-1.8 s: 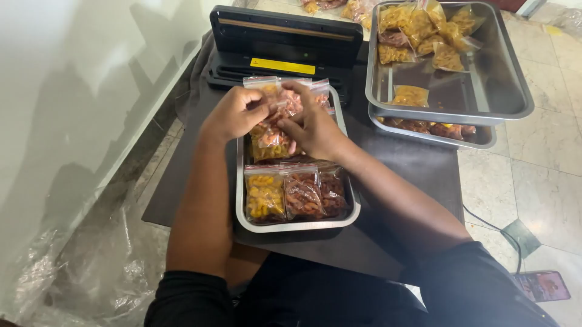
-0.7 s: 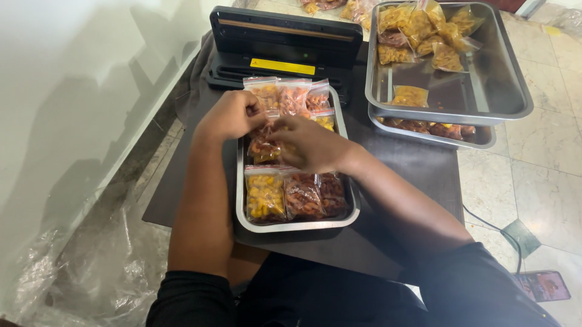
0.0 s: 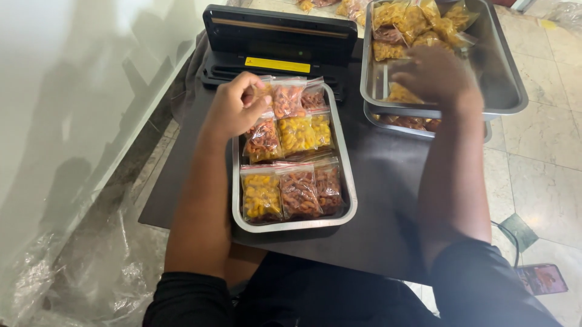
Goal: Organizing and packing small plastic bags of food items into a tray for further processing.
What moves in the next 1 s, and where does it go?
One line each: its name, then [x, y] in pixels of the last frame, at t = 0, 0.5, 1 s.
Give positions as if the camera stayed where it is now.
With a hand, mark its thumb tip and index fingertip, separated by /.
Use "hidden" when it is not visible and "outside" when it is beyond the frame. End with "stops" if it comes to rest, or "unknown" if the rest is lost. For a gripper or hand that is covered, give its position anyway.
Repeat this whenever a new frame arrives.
left hand: [266, 99]/[260, 95] [265, 91]/[268, 94] [248, 97]/[266, 94]
right hand: [395, 72]/[390, 81] [408, 107]/[406, 89] [407, 107]/[410, 95]

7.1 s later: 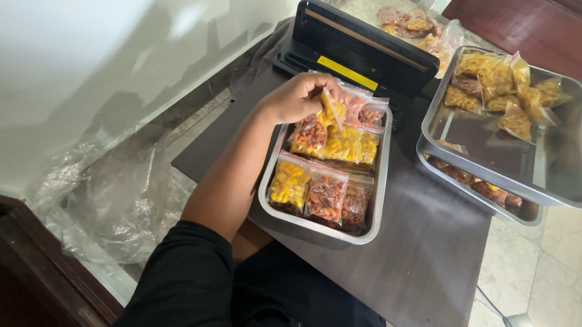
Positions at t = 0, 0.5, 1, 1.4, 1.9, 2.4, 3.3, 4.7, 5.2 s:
zip bag of yellow snacks: [331, 110] [322, 108] [342, 116] [353, 110] [360, 108] [350, 135] [342, 136] hidden hidden
left hand: [328, 103]/[335, 102] [330, 97]/[329, 106] [339, 121]/[349, 105] [350, 113]/[353, 99] [348, 111]/[353, 83] [316, 117]/[313, 113] [319, 120]/[312, 117] [308, 92]/[312, 90] [309, 82]/[310, 78]

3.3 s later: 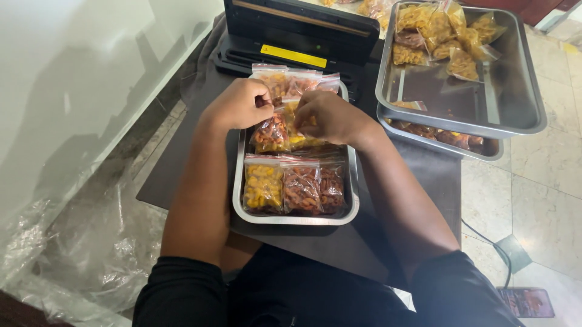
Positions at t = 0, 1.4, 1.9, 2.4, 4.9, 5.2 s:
zip bag of yellow snacks: [296, 124] hidden hidden [311, 127] stops
left hand: [271, 113]/[263, 112] [252, 88]/[256, 85] [249, 78]/[249, 73] [254, 70]/[257, 71] [261, 93]/[265, 84] [260, 94]/[266, 86]
right hand: [300, 132]/[295, 131] [272, 124]/[270, 116] [274, 139]/[276, 134] [371, 92]/[377, 86] [406, 97]/[408, 50] [417, 101]/[430, 84]

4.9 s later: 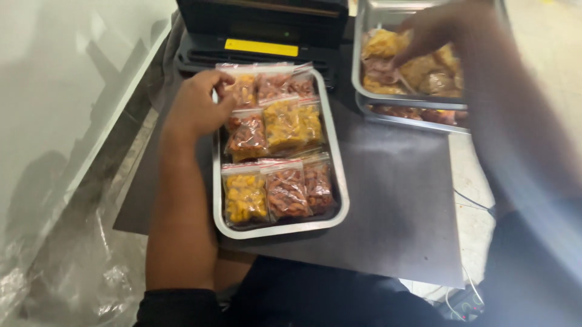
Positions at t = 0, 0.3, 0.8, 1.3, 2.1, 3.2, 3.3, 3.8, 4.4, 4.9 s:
zip bag of yellow snacks: hidden hidden [433, 36] [264, 86] [248, 104] [259, 117] [263, 125] [311, 193] [320, 186] [321, 187]
left hand: [229, 93]/[232, 83] [228, 94]/[233, 84] [226, 87]/[233, 76] [227, 85]/[248, 75] [262, 128]/[257, 87] [264, 120]/[261, 110] [263, 128]/[260, 101] [221, 62]/[222, 74] [215, 60]/[214, 72] [212, 75]/[226, 76]
right hand: [387, 78]/[383, 24] [399, 80]/[411, 60] [431, 26]/[433, 31] [277, 95]/[273, 90] [260, 109]/[263, 56] [264, 126]/[253, 83] [276, 127]/[254, 94] [303, 168]/[302, 160] [311, 154]/[321, 141] [394, 81]/[398, 79]

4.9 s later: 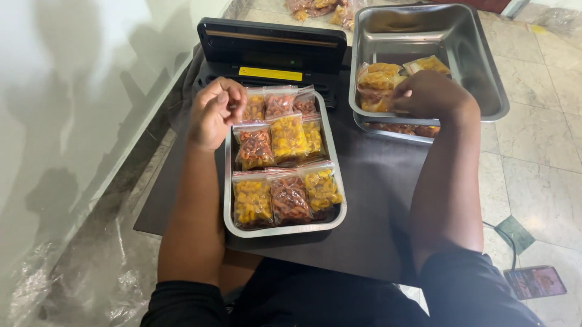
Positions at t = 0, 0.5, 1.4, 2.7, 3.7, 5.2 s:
zip bag of yellow snacks: hidden [289, 107] [256, 129] [253, 198] stops
zip bag of yellow snacks: [425, 75] [425, 75] [425, 75] [425, 75] [439, 37] [301, 73]
left hand: [227, 96]/[239, 97] [252, 124]/[260, 96] [208, 119]/[246, 105] [173, 80]/[217, 91] [180, 88]/[226, 101] [238, 83]/[239, 78]
right hand: [388, 100]/[392, 99] [303, 91]/[301, 86] [268, 134]/[265, 123] [258, 177]/[245, 169] [429, 42]/[434, 47] [309, 89]/[308, 85]

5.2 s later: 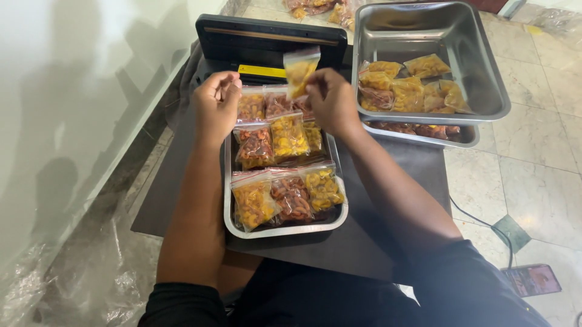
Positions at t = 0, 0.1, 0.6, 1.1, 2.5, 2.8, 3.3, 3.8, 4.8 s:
zip bag of yellow snacks: [301, 72] [302, 96] [308, 100] [309, 100] [309, 100] [309, 100] [309, 100] [309, 100] hidden
zip bag of yellow snacks: [406, 94] [406, 94] [406, 94] [406, 94] [281, 184] [292, 199] stops
zip bag of reddish-brown snacks: [376, 97] [376, 97] [376, 97] [376, 97] [376, 97] [376, 97] [376, 97] [373, 95] [267, 106]
left hand: [237, 81]/[239, 76] [238, 82]/[239, 78] [236, 83]/[237, 78] [247, 85]/[248, 79] [245, 88]/[247, 104] [249, 89]/[248, 103] [248, 86]/[249, 102] [246, 90]/[250, 102] [268, 113]/[263, 114]
right hand: [309, 88]/[308, 84] [311, 100]/[309, 100] [323, 100]/[311, 89] [419, 90]/[411, 81] [298, 174]/[298, 171] [291, 176]/[286, 174] [298, 173]/[295, 174] [374, 101]/[384, 97] [269, 119]/[280, 77]

